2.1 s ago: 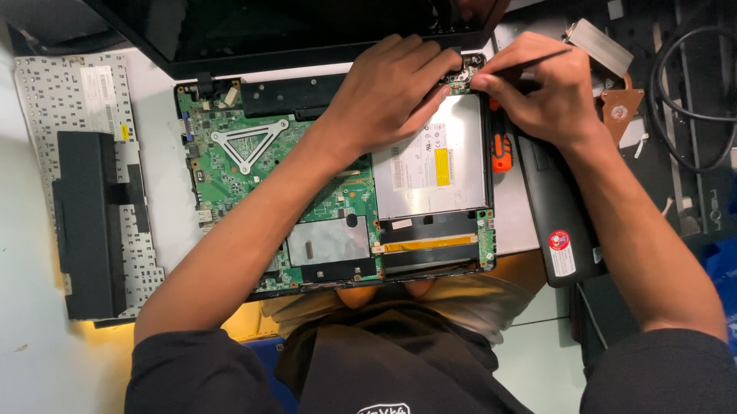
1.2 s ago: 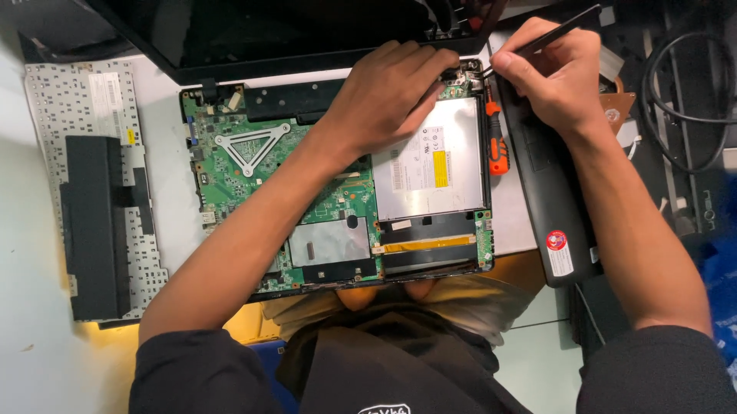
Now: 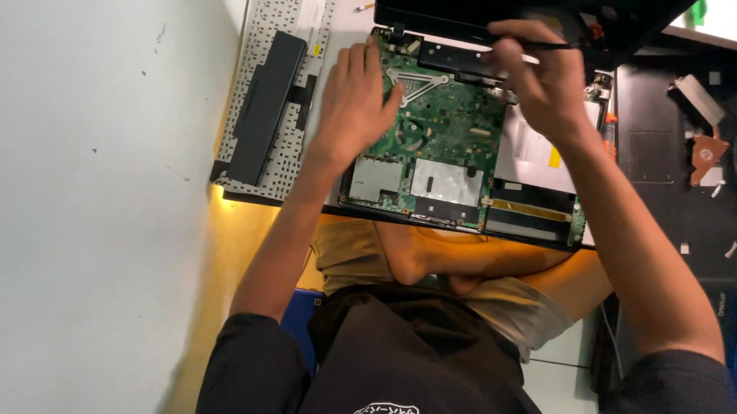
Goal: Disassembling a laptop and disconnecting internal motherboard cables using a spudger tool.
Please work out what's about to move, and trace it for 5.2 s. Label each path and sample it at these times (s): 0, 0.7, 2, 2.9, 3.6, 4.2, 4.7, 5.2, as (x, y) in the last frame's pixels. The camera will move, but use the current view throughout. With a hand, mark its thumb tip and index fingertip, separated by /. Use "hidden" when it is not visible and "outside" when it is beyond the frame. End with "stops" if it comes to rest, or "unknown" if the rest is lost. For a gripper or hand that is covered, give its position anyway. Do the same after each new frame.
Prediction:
black tweezer-like spudger tool: (532, 46) (448, 39) (454, 47) (429, 40) (423, 46) hidden hidden (418, 50)
left hand: (405, 81)/(375, 39) (388, 76)/(375, 46) unknown
right hand: (506, 42)/(494, 30) (407, 48)/(410, 33) (423, 44)/(427, 39) (404, 43)/(403, 35) stops

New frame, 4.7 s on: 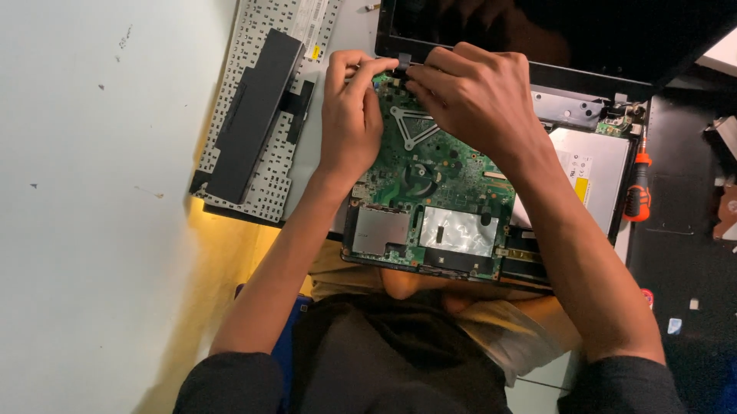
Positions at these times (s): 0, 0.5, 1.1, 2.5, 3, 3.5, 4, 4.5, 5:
black tweezer-like spudger tool: hidden (431, 88) (432, 89) (435, 88) (438, 87) (451, 85) (472, 80) (452, 82) (447, 53)
left hand: (367, 82)/(397, 62) (368, 82)/(397, 63) (366, 84)/(397, 63) (367, 87)/(397, 64) (367, 86)/(397, 63) (369, 83)/(396, 61) (385, 85)/(403, 74) (389, 84)/(396, 80) (400, 85)/(397, 56)
right hand: (413, 76)/(412, 69) (411, 79)/(410, 70) (410, 79)/(409, 71) (411, 75)/(409, 70) (409, 74)/(411, 72) (418, 72)/(412, 56) (439, 72)/(436, 57) (427, 77)/(426, 61) (429, 61)/(425, 42)

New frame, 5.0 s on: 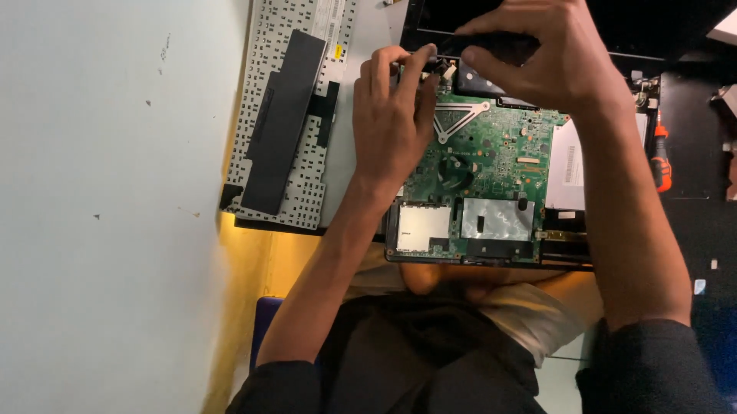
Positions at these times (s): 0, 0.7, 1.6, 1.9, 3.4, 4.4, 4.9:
black tweezer-like spudger tool: (484, 41) (469, 51) (466, 37) (457, 44) hidden hidden hidden
left hand: (436, 78)/(432, 49) (438, 68)/(439, 65) (410, 83)/(423, 67) stops
right hand: (465, 51)/(461, 32) (531, 5)/(518, 85) (453, 41)/(490, 76) (439, 40)/(471, 68) (442, 38)/(472, 74) (442, 37)/(478, 70) (440, 37)/(474, 64)

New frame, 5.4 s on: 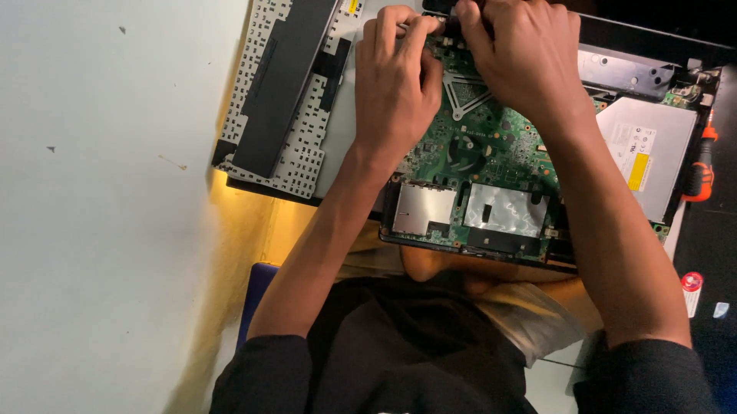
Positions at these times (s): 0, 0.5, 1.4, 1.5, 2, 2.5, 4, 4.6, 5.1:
right hand: (465, 1)/(501, 45) (471, 2)/(504, 48) outside/(504, 41) (472, 0)/(503, 40) outside/(502, 42) outside/(503, 27) outside/(501, 28) (472, 1)/(501, 38) outside/(503, 26)

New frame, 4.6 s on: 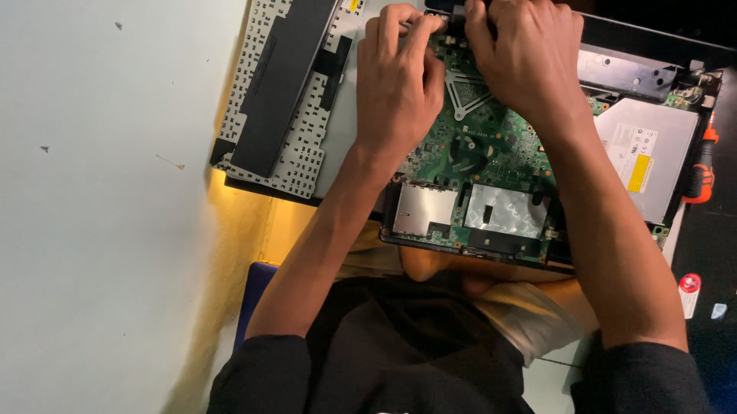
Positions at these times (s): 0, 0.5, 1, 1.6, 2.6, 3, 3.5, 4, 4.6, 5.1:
left hand: (423, 51)/(442, 29) (423, 53)/(440, 31) (422, 52)/(440, 29) (424, 49)/(441, 30) (425, 50)/(441, 29) (424, 50)/(441, 30) (425, 49)/(442, 29) (425, 50)/(442, 30) (432, 47)/(443, 28) (439, 49)/(451, 31)
right hand: (475, 0)/(503, 38) outside/(506, 26) outside/(509, 40) outside/(508, 41) outside/(505, 46) outside/(504, 47) outside/(505, 42) outside/(509, 45) outside/(491, 21) outside/(505, 19)

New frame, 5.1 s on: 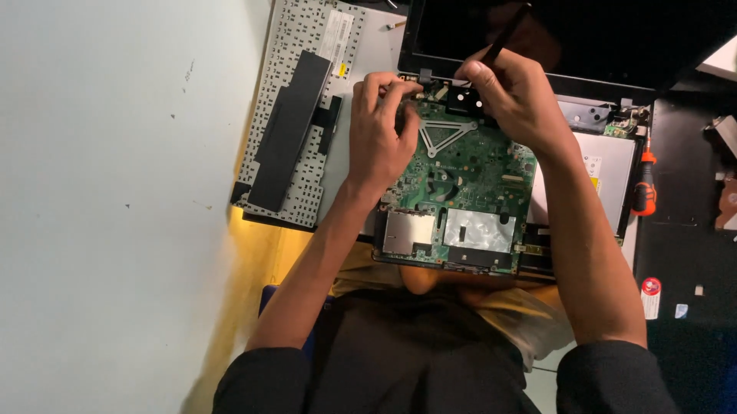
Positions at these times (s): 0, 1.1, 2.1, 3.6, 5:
black tweezer-like spudger tool: (497, 46) (476, 121) (486, 115) (471, 120) (457, 132)
right hand: (467, 66)/(460, 81) (444, 97)/(447, 97) (447, 88)/(455, 101) (441, 91)/(444, 108) (433, 99)/(438, 110)

